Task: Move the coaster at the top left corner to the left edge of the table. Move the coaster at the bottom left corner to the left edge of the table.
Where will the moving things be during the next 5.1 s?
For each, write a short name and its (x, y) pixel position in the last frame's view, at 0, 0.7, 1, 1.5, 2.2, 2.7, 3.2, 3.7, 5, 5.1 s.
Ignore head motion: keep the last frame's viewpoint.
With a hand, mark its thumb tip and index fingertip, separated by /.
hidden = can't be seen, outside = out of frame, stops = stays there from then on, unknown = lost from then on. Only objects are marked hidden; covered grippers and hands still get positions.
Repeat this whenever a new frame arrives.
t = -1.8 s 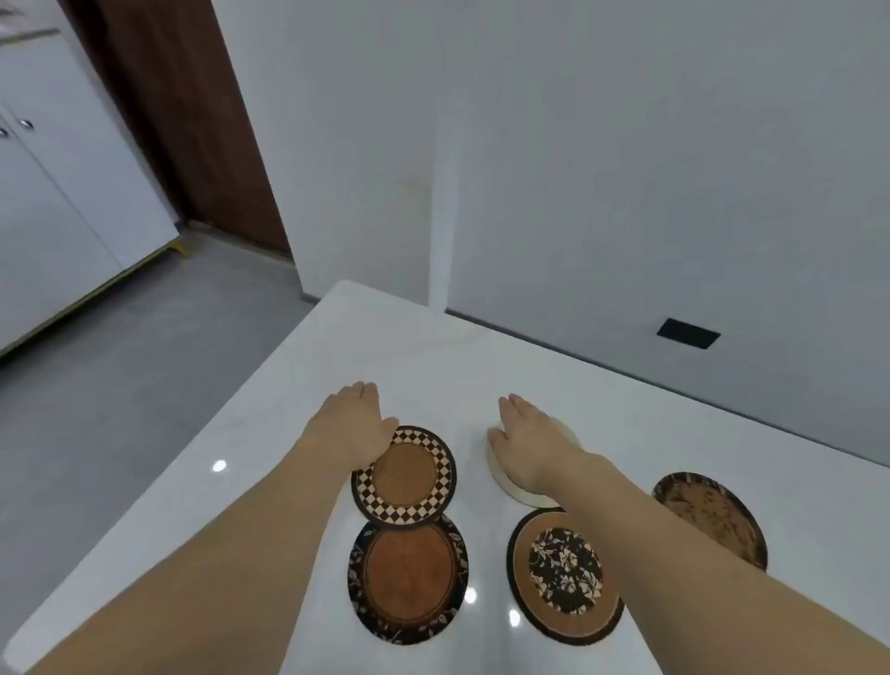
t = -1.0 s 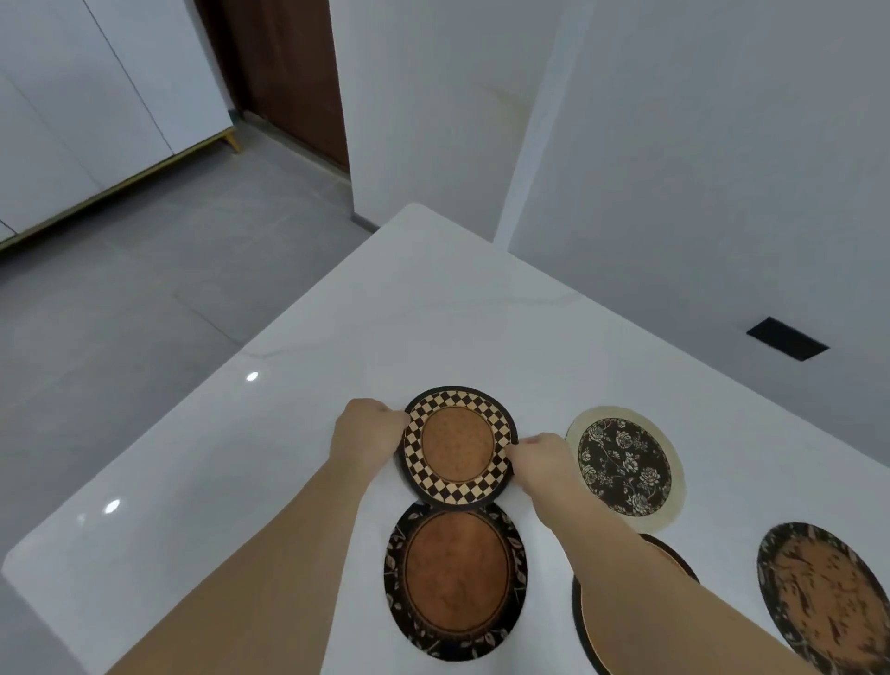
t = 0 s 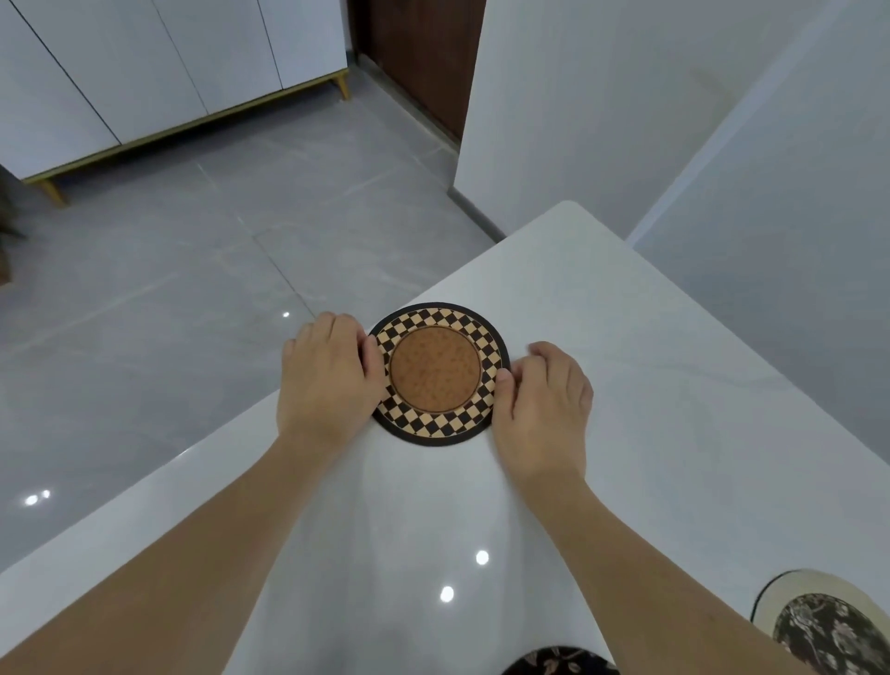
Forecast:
brown coaster with dark leafy rim: (560, 665) (560, 665) (560, 665) (560, 665) (560, 665) (560, 665) (560, 665) outside outside outside
left hand: (362, 341)/(355, 351) (361, 344)/(349, 351) (368, 343)/(374, 321) (367, 343)/(374, 319) (638, 466)/(633, 411) (795, 646)/(771, 568) outside outside outside outside
right hand: (511, 376)/(513, 383) (508, 376)/(512, 384) (508, 376)/(514, 361) (508, 376)/(512, 363) (873, 590)/(867, 540) outside outside outside outside outside

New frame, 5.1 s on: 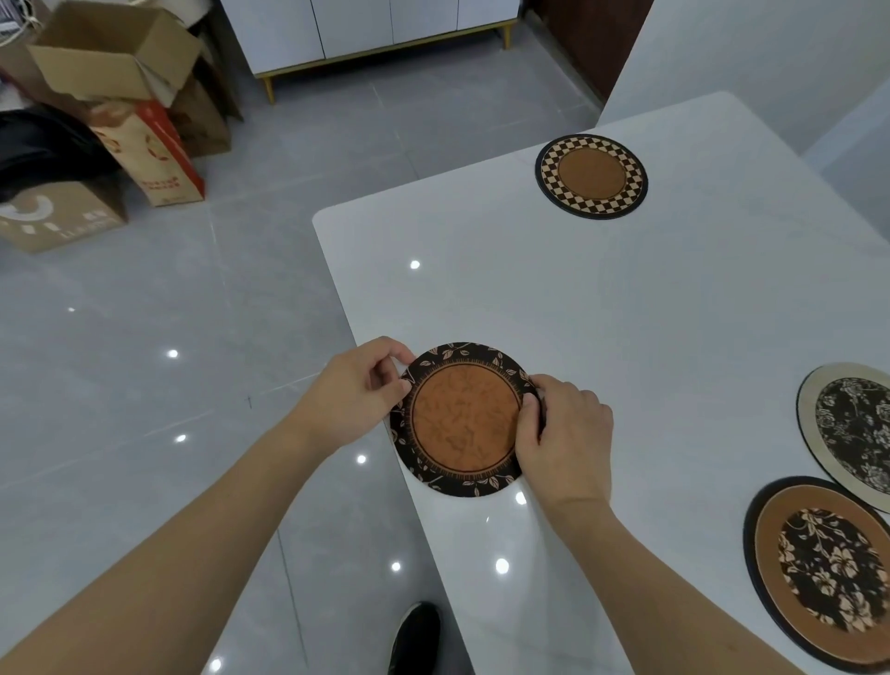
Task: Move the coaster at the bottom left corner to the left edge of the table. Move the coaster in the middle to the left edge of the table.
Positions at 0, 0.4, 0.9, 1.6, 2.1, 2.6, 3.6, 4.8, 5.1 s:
left hand: (407, 379)/(417, 364) (406, 380)/(414, 365) (406, 384)/(409, 371) (687, 409)/(692, 339) outside unknown
right hand: (534, 399)/(528, 388) (532, 401)/(527, 389) (534, 401)/(529, 390) outside unknown

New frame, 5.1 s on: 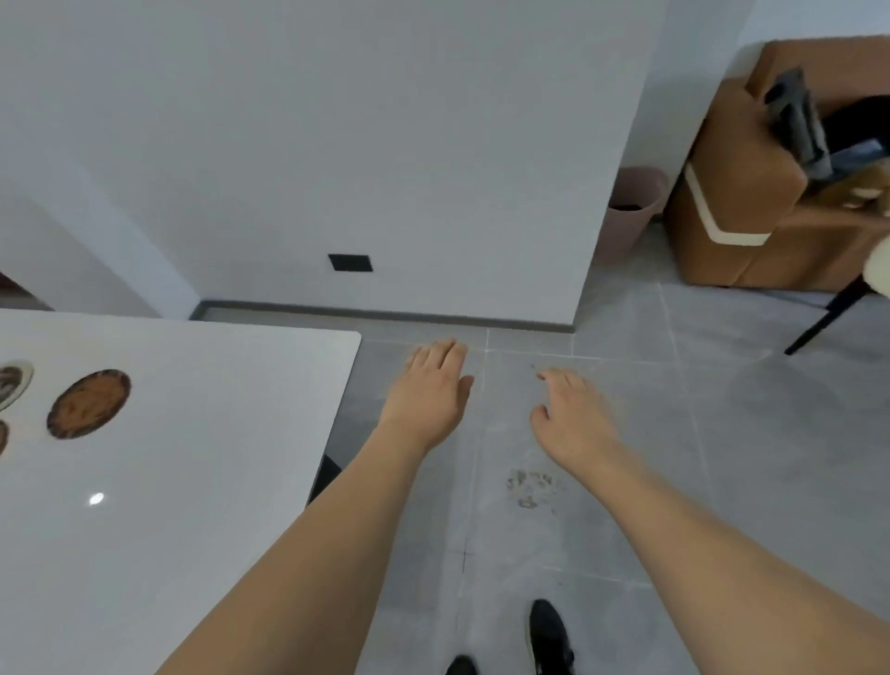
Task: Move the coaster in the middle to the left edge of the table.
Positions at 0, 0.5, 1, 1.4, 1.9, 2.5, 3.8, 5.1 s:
orange-ringed coaster with floral center: (3, 437) (3, 437) (3, 437) (3, 437) (3, 437) outside outside outside
left hand: (465, 374)/(458, 345) (220, 356)/(203, 339) (32, 490)/(6, 491) outside outside outside outside outside
right hand: (540, 405)/(542, 372) (305, 344)/(291, 322) (104, 417)/(78, 408) (54, 435)/(34, 432) outside outside outside outside

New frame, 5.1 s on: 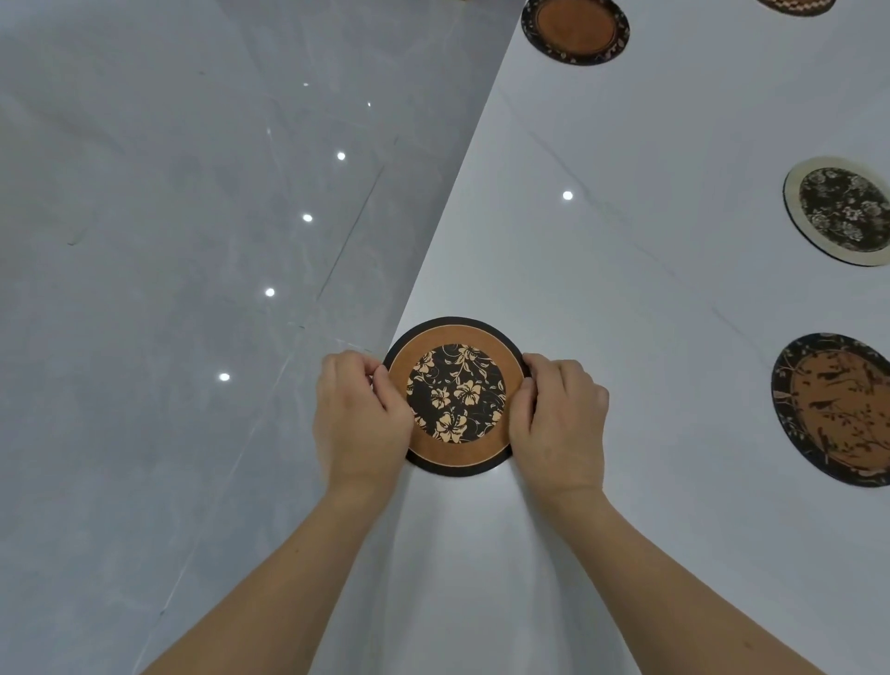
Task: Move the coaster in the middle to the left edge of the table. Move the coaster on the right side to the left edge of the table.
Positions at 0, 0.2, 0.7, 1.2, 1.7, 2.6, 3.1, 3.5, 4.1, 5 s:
left hand: (377, 371)/(380, 378) (381, 374)/(381, 377) (378, 372)/(381, 378) (419, 370)/(408, 338) outside unknown
right hand: (534, 381)/(526, 364) (535, 382)/(527, 365) (533, 383)/(526, 364) (689, 473)/(703, 415) outside unknown

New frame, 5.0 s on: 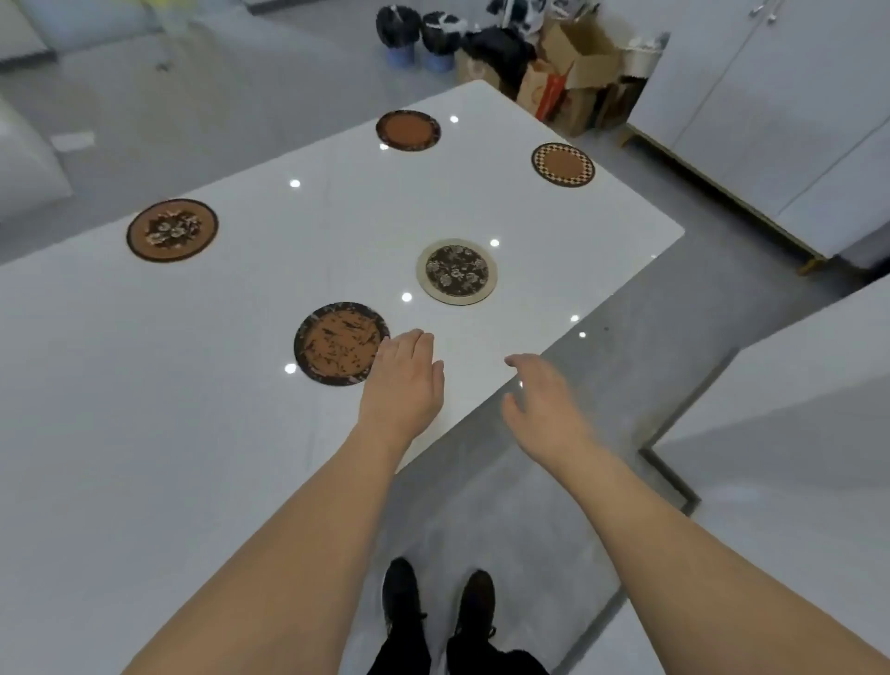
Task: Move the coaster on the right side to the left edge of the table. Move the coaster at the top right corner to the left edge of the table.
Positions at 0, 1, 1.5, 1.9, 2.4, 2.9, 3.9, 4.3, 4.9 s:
brown bird-and-branch coaster: (342, 344) (324, 349) (268, 377) (280, 394) (314, 446) (323, 463) (304, 448) stops
left hand: (431, 365)/(424, 346) (268, 353)/(267, 352) (205, 374)/(209, 385) (216, 392)/(221, 399) (252, 447)/(253, 456) (260, 466)/(261, 474) (363, 334)/(351, 328) (426, 265)/(413, 272) (426, 268)/(419, 262)
right hand: (511, 393)/(509, 357) (365, 322)/(365, 321) (302, 335)/(309, 342) (315, 353)/(325, 361) (344, 404)/(356, 405) (353, 417)/(366, 415) (439, 330)/(436, 324) (497, 263)/(500, 251) (493, 258)/(487, 250)

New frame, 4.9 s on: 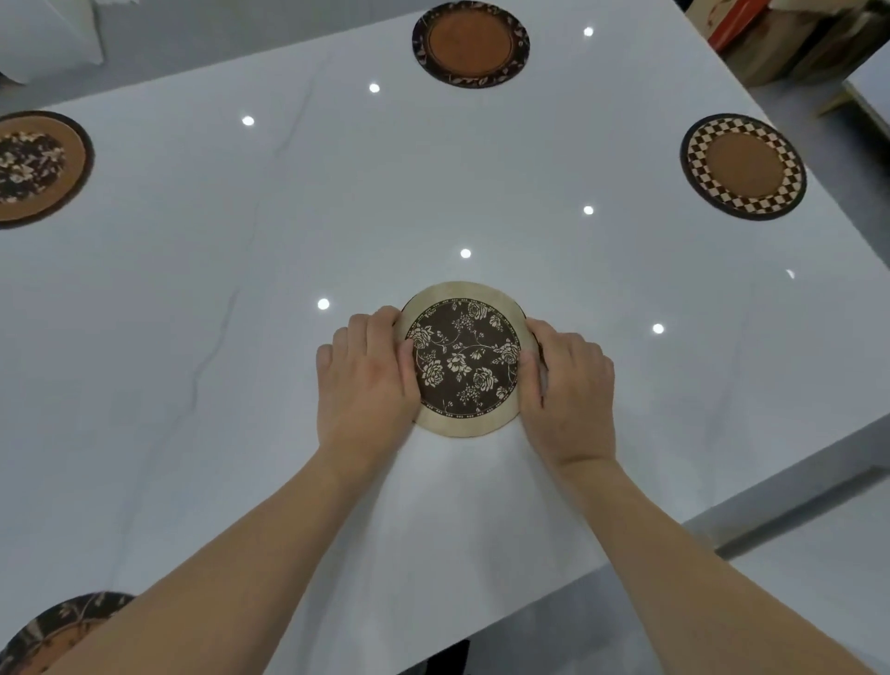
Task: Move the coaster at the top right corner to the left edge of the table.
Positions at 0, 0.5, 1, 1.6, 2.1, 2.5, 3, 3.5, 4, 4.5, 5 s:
cream-rimmed floral coaster: (462, 358) (471, 358) (581, 290) (582, 292) (605, 328) (647, 403) (651, 416) (652, 422) (655, 428) stops
left hand: (398, 343)/(390, 324) (402, 334)/(400, 314) (521, 275)/(516, 265) (521, 278)/(522, 270) (540, 317)/(540, 307) (583, 393)/(578, 381) (596, 389)/(585, 393) (606, 388)/(584, 390) (612, 397)/(588, 393) (611, 400)/(590, 396) (612, 399)/(587, 387)
right hand: (531, 352)/(528, 327) (546, 349)/(534, 324) (652, 270)/(641, 253) (651, 267)/(639, 257) (679, 299)/(668, 301) (719, 370)/(718, 372) (721, 372)/(726, 378) (717, 381)/(733, 386) (722, 386)/(737, 389) (723, 388)/(738, 391) (720, 387)/(726, 381)

